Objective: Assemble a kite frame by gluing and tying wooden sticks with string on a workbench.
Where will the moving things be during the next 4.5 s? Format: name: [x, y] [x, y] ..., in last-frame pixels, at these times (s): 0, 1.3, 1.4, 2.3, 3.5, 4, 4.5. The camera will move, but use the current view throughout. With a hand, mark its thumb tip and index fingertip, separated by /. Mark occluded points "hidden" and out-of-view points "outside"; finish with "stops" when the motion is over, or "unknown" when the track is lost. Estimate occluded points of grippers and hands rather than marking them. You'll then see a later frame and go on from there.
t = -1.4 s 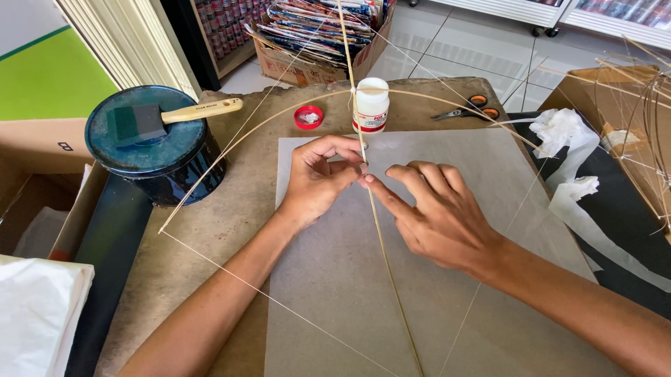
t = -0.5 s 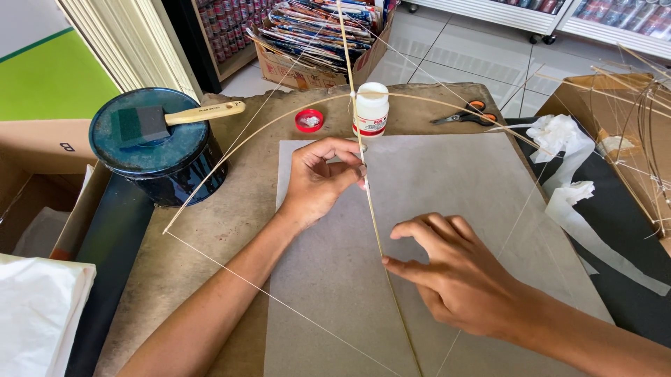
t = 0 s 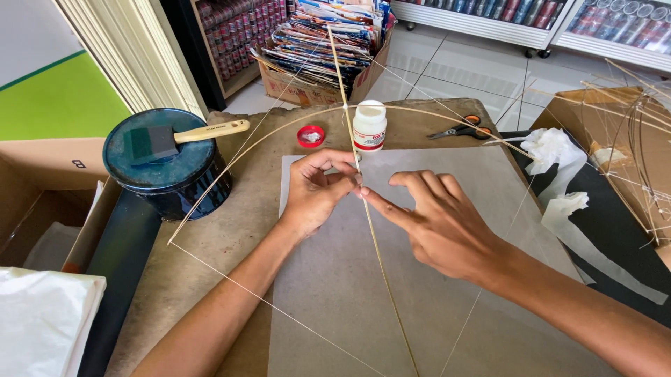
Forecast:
bamboo kite frame with string: [359, 176] [348, 170] [348, 171] [346, 169] [344, 161] [346, 121] [340, 124]
left hand: [357, 181]/[359, 161] [348, 169]/[345, 153] [348, 170]/[345, 153] [347, 168]/[344, 152] [343, 161]/[340, 134] [341, 115]/[341, 89] [336, 117]/[336, 92]
right hand: [426, 221]/[362, 193] [411, 242]/[363, 230] [412, 240]/[362, 226] [425, 234]/[362, 223] [384, 148]/[381, 117] [379, 138]/[377, 124] [380, 140]/[380, 122]

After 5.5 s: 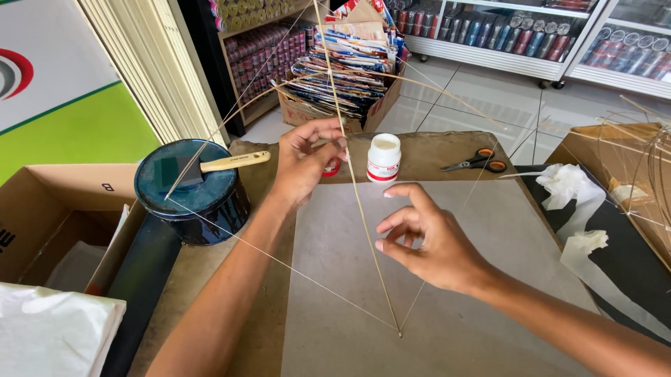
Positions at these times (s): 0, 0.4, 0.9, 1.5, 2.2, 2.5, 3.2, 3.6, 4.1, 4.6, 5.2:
bamboo kite frame with string: [345, 147] [351, 150] [379, 198] [376, 181] [372, 157] [370, 155] stops
left hand: [342, 143]/[341, 120] [347, 146]/[346, 123] [367, 196]/[371, 171] [374, 204]/[377, 185] [379, 208]/[375, 191] [377, 206]/[373, 188] stops
right hand: [385, 247]/[386, 194] [383, 255]/[391, 203] [394, 256]/[412, 211] [387, 258]/[414, 222] [414, 248]/[382, 228] [411, 256]/[380, 233] [409, 330]/[392, 299] [413, 315]/[387, 298] [405, 262]/[374, 239] [402, 293]/[377, 262] [406, 290]/[375, 258]

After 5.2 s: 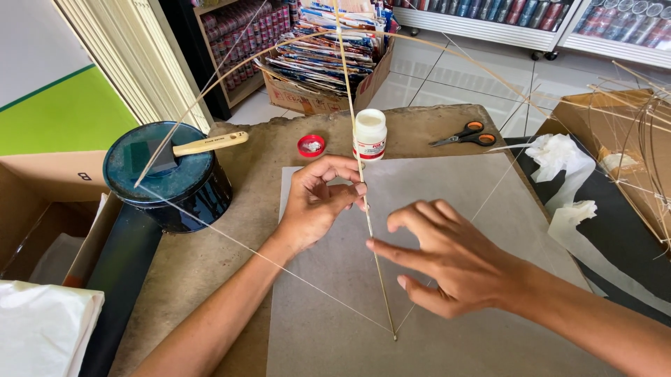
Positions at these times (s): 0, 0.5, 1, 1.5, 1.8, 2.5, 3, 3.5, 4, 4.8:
bamboo kite frame with string: [355, 134] [354, 133] [343, 128] [342, 92] [338, 90] [339, 97] [347, 121] [357, 128] [355, 127] [359, 119]
left hand: [366, 190]/[361, 172] [364, 189]/[359, 171] [353, 183]/[349, 161] [350, 150]/[349, 122] [351, 148]/[347, 122] [349, 151]/[346, 124] [355, 156]/[351, 131] [362, 163]/[360, 141] [363, 163]/[360, 140] [366, 185]/[362, 136]
right hand: [401, 279]/[367, 247] [411, 318]/[383, 300] [407, 218]/[387, 199] [374, 149]/[374, 126] [378, 145]/[374, 129] [378, 148]/[375, 125] [391, 265]/[372, 234] [401, 307]/[374, 263] [391, 280]/[374, 267] [384, 265]/[390, 226]

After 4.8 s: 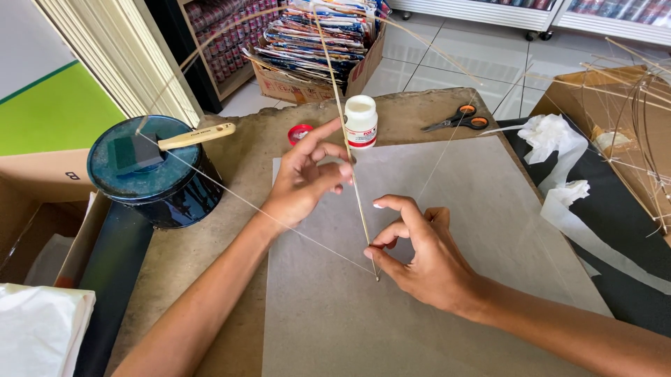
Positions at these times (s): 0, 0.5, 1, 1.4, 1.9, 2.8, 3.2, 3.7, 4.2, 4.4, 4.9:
bamboo kite frame with string: [339, 103] [338, 103] [332, 95] [331, 102] [336, 127] [334, 122] [334, 120] [322, 115] [311, 111] [313, 109] [334, 114]
left hand: [349, 170]/[343, 121] [361, 214]/[343, 129] [357, 212]/[339, 129] [354, 215]/[335, 131] [354, 210]/[335, 128] [353, 213]/[333, 127] [353, 211]/[333, 127] [348, 204]/[319, 118] [341, 197]/[307, 111] [344, 199]/[310, 114] [357, 214]/[334, 122]
right hand: [370, 250]/[374, 210] [366, 254]/[373, 219] [368, 259]/[362, 237] [381, 249]/[360, 230] [375, 250]/[357, 226] [386, 268]/[363, 249] [390, 280]/[359, 255] [394, 286]/[365, 260] [389, 291]/[366, 265] [389, 284]/[365, 259] [386, 266]/[362, 228]

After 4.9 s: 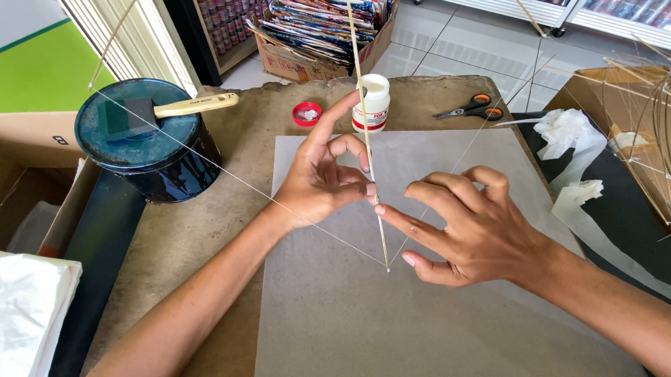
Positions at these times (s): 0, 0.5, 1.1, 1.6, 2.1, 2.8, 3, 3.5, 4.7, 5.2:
bamboo kite frame with string: [360, 84] [354, 81] [341, 78] [333, 79] [341, 80] [352, 82] [347, 81] [343, 81] [371, 122] [379, 124]
left hand: [375, 194]/[358, 93] [375, 188]/[353, 88] [365, 182]/[338, 84] [361, 175]/[330, 77] [365, 184]/[338, 83] [374, 193]/[355, 90] [370, 185]/[345, 85] [368, 179]/[340, 84] [378, 259]/[373, 159] [359, 266]/[381, 190]
right hand: [405, 249]/[382, 209] [411, 276]/[384, 235] [417, 298]/[378, 260] [415, 302]/[386, 258] [413, 290]/[382, 240] [410, 264]/[379, 222] [415, 289]/[387, 252] [415, 290]/[384, 249] [501, 55]/[514, 14] [511, 61]/[530, 30]

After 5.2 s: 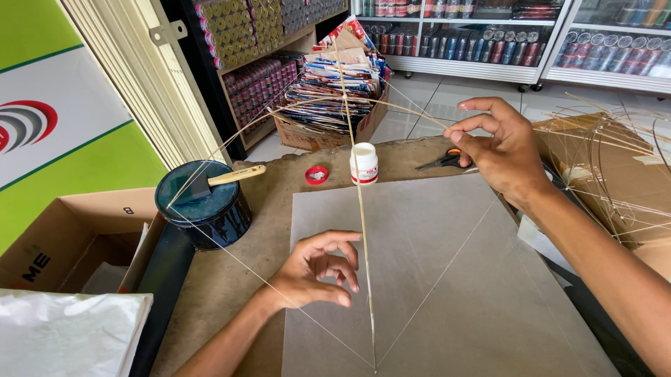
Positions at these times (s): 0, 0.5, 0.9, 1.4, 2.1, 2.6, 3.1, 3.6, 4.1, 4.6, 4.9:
bamboo kite frame with string: [359, 186] [353, 200] [351, 209] [350, 208] [324, 211] [301, 205] [305, 207] [306, 207] [307, 206] [305, 207] [303, 212]
left hand: [347, 305]/[362, 239] [322, 129]/[343, 127] [325, 139]/[340, 128] [328, 147]/[340, 130] [305, 150]/[317, 130] [282, 149]/[292, 127] [287, 151]/[297, 129] stops
right hand: [450, 133]/[459, 111] [437, 154]/[442, 121] [435, 162]/[435, 130] [435, 165]/[432, 131] [418, 156]/[412, 140] [379, 172]/[371, 151] [377, 172]/[375, 157] [379, 173]/[377, 161] [381, 173]/[379, 160] [382, 173]/[379, 156] [403, 164]/[398, 146]

